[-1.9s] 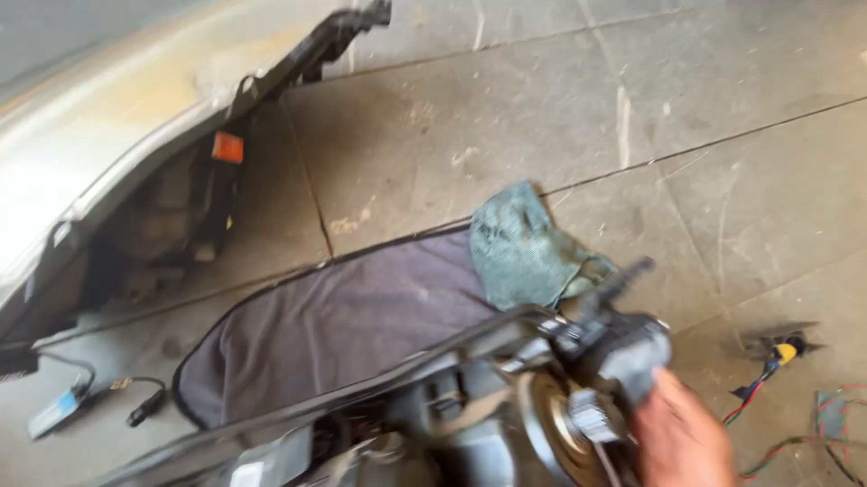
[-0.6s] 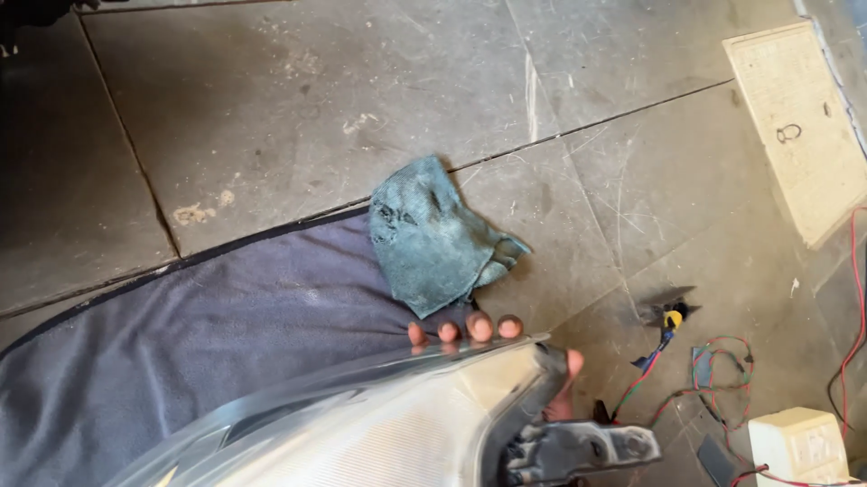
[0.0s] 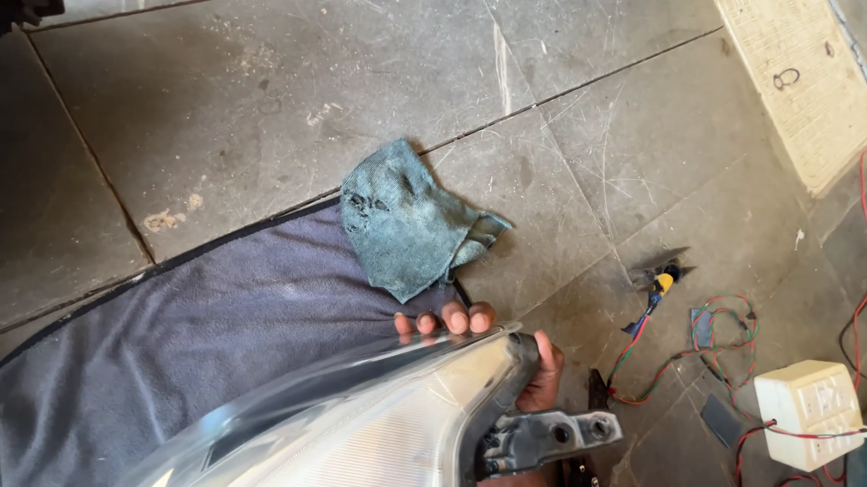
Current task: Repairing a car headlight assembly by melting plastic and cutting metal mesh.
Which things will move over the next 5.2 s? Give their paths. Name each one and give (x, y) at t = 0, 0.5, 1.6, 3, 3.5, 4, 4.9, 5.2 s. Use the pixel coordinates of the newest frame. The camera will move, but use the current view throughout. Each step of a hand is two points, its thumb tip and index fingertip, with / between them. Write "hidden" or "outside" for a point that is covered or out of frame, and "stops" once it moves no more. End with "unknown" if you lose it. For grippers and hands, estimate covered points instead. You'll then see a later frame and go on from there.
clear-lens car headlight assembly: (366, 423) (281, 434) (243, 431) outside outside outside outside outside
small piece of metal mesh: hidden hidden hidden hidden hidden hidden (559, 378) (538, 394)
right hand: (549, 332)/(482, 325) (506, 279)/(473, 318) (453, 254)/(423, 300) unknown

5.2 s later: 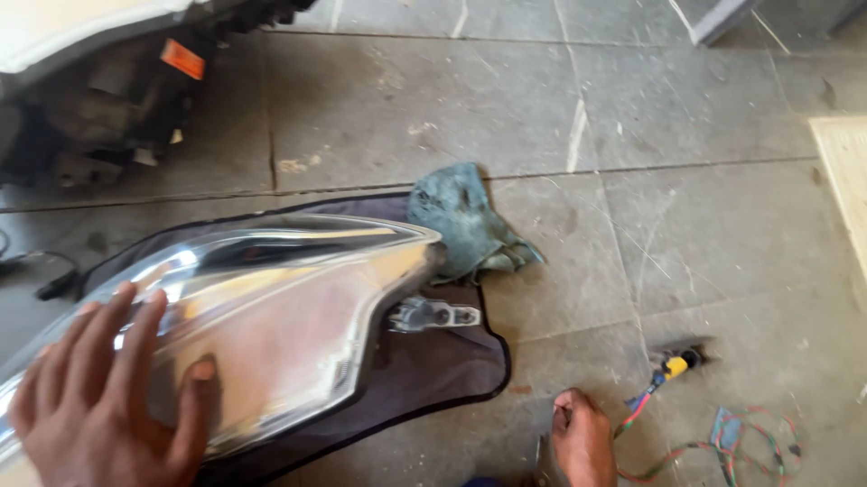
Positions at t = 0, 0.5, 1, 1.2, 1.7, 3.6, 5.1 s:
clear-lens car headlight assembly: (217, 349) (178, 361) (154, 380) (158, 379) (164, 373) (237, 314) (103, 417)
yellow-handled soldering iron: (675, 367) (675, 367) (675, 367) (675, 367) (675, 367) (735, 408) (573, 329)
small piece of metal mesh: (528, 387) (430, 328) (408, 326) (418, 319) (417, 321) hidden hidden
left hand: (197, 361)/(145, 307) (196, 366)/(149, 303) (194, 371)/(152, 305) (200, 372)/(157, 303) (202, 370)/(161, 302) (199, 339)/(155, 302) (190, 373)/(144, 298)
right hand: (560, 408)/(560, 403) (443, 326)/(440, 312) (426, 333)/(414, 314) (430, 329)/(419, 306) (429, 329)/(421, 309) (755, 433)/(762, 430) (551, 343)/(550, 327)

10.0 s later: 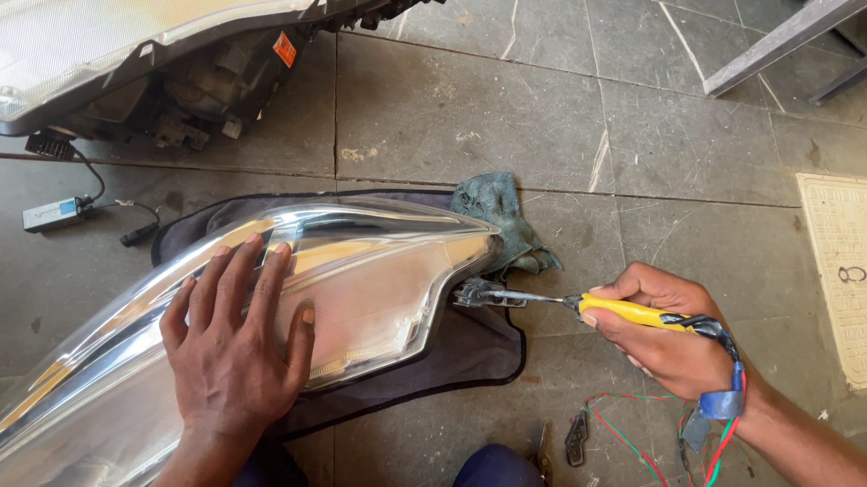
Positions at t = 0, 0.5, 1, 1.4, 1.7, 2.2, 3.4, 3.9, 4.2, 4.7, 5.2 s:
yellow-handled soldering iron: (610, 308) (611, 307) (612, 306) (609, 305) (611, 297) (609, 296) (609, 302) (608, 296) stops

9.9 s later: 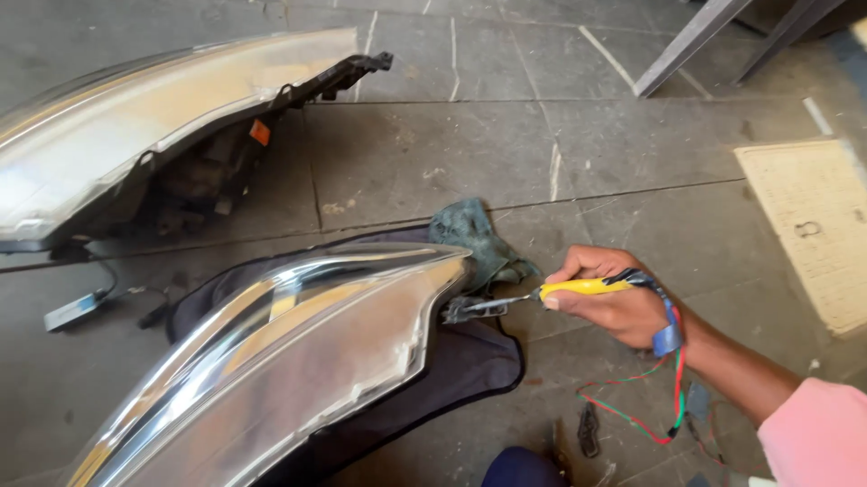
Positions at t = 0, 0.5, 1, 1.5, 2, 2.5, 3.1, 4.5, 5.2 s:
clear-lens car headlight assembly: (278, 368) (278, 368) (278, 368) (305, 340) (303, 340) (289, 343) (284, 354) (276, 364) (274, 366)
right hand: (551, 302)/(555, 296) (549, 298)/(551, 292) (548, 304)/(551, 299) (541, 289)/(547, 286) (542, 295)/(551, 293) (539, 297)/(548, 294) (535, 295)/(548, 294) (539, 301)/(546, 296) (538, 301)/(545, 296)

